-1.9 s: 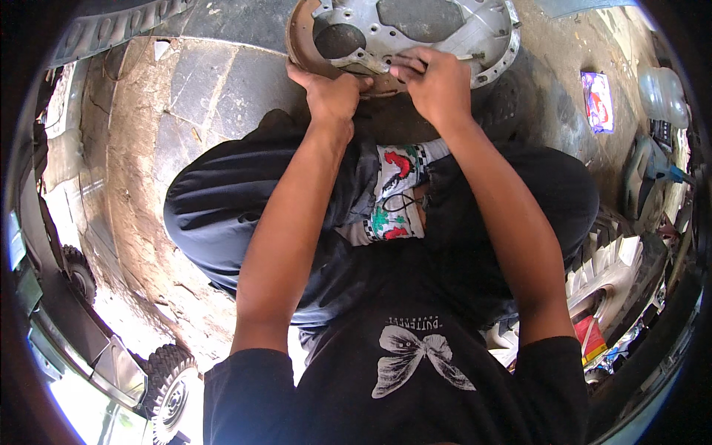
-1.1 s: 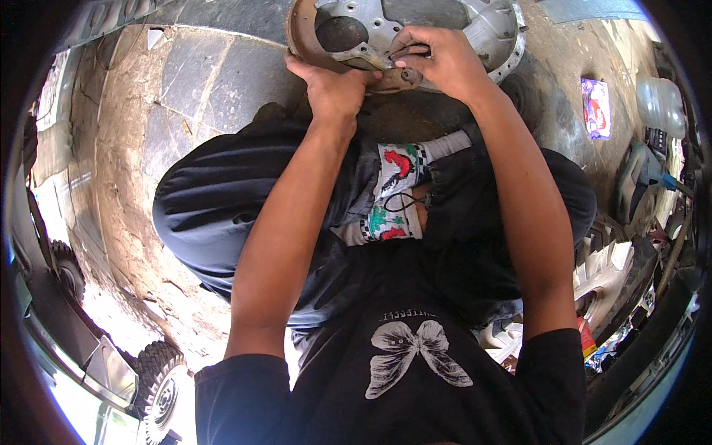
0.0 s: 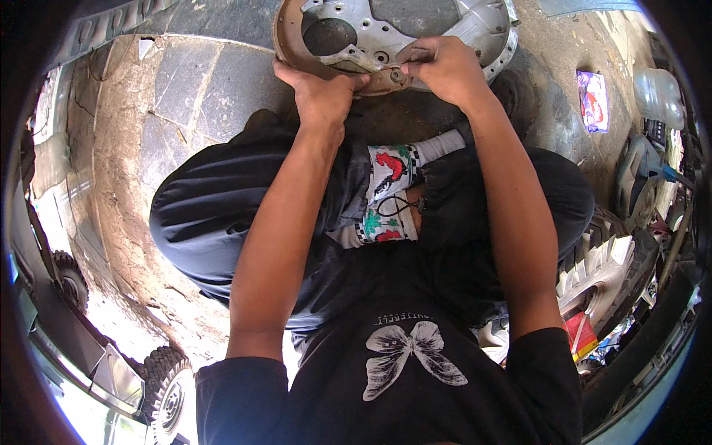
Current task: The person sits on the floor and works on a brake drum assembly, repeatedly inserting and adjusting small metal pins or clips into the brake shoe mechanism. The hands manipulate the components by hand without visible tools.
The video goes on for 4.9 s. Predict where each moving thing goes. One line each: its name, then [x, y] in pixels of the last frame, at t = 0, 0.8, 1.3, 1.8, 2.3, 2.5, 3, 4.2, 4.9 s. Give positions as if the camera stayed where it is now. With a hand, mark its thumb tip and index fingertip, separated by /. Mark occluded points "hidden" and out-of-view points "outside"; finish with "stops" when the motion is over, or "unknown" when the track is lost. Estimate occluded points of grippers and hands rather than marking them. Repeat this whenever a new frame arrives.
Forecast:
small piece of brown sandpaper: [406, 58] [394, 55] [379, 59] [385, 59] [397, 57] [400, 60] [386, 58] [385, 62] [409, 34]
left hand: [362, 79]/[281, 58] [374, 78]/[276, 60] [372, 78]/[278, 59] [372, 78]/[281, 59] [372, 80]/[297, 57] [374, 79]/[300, 57] [373, 81]/[299, 58] [378, 78]/[300, 54] [370, 77]/[294, 53]
right hand: [402, 68]/[401, 54] [397, 59]/[391, 45] [391, 60]/[381, 48] [389, 65]/[391, 49] [394, 67]/[401, 54] [391, 67]/[397, 54] [379, 66]/[388, 53] [380, 70]/[389, 56] [394, 44]/[405, 35]

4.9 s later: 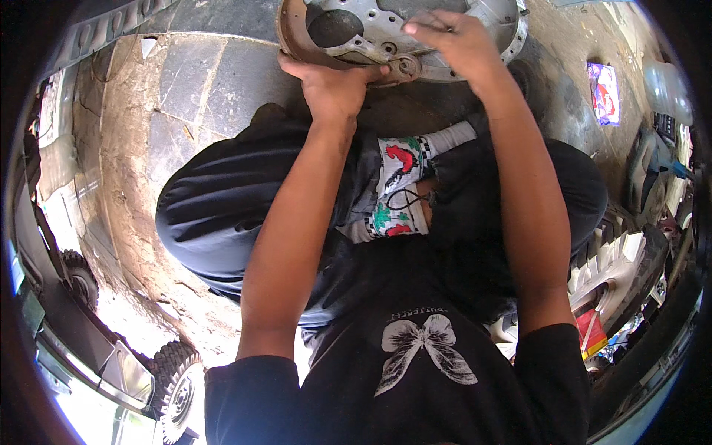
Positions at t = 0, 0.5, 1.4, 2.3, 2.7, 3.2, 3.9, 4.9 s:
rusty curved brake shoe: [314, 58] [318, 57] [317, 55] [323, 74] [321, 66] [315, 47] stops
small piece of brown sandpaper: [418, 24] [407, 45] [388, 47] [414, 27] [413, 24] [413, 21] [403, 25] [403, 16]
left hand: [380, 69]/[301, 46] [385, 68]/[294, 51] [378, 69]/[306, 50] [308, 40]/[283, 49] [309, 32]/[277, 40] [384, 25]/[382, 15] [372, 28]/[378, 26] [393, 37]/[386, 16]
right hand: [403, 35]/[414, 26] [405, 49]/[405, 38] [392, 56]/[390, 40] [398, 37]/[399, 30] [399, 30]/[403, 27] [407, 18]/[393, 19] [415, 15]/[407, 12] [404, 31]/[401, 23]

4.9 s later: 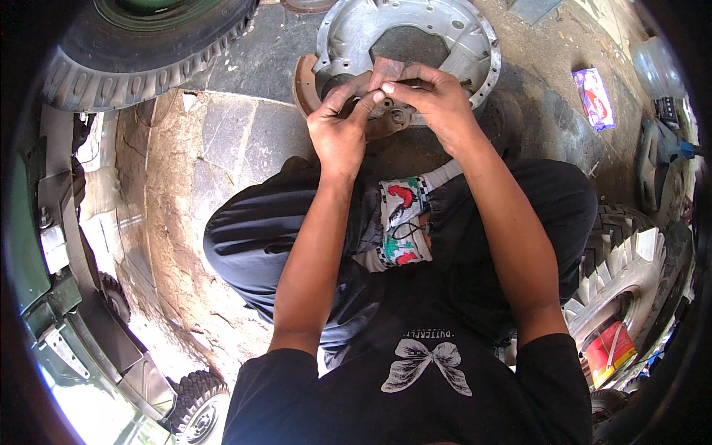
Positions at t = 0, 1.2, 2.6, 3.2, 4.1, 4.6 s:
small piece of brown sandpaper: [385, 76] [386, 83] [379, 90] [376, 91] [379, 96] [378, 98]
left hand: [379, 95]/[372, 78] [368, 89]/[370, 81] stops

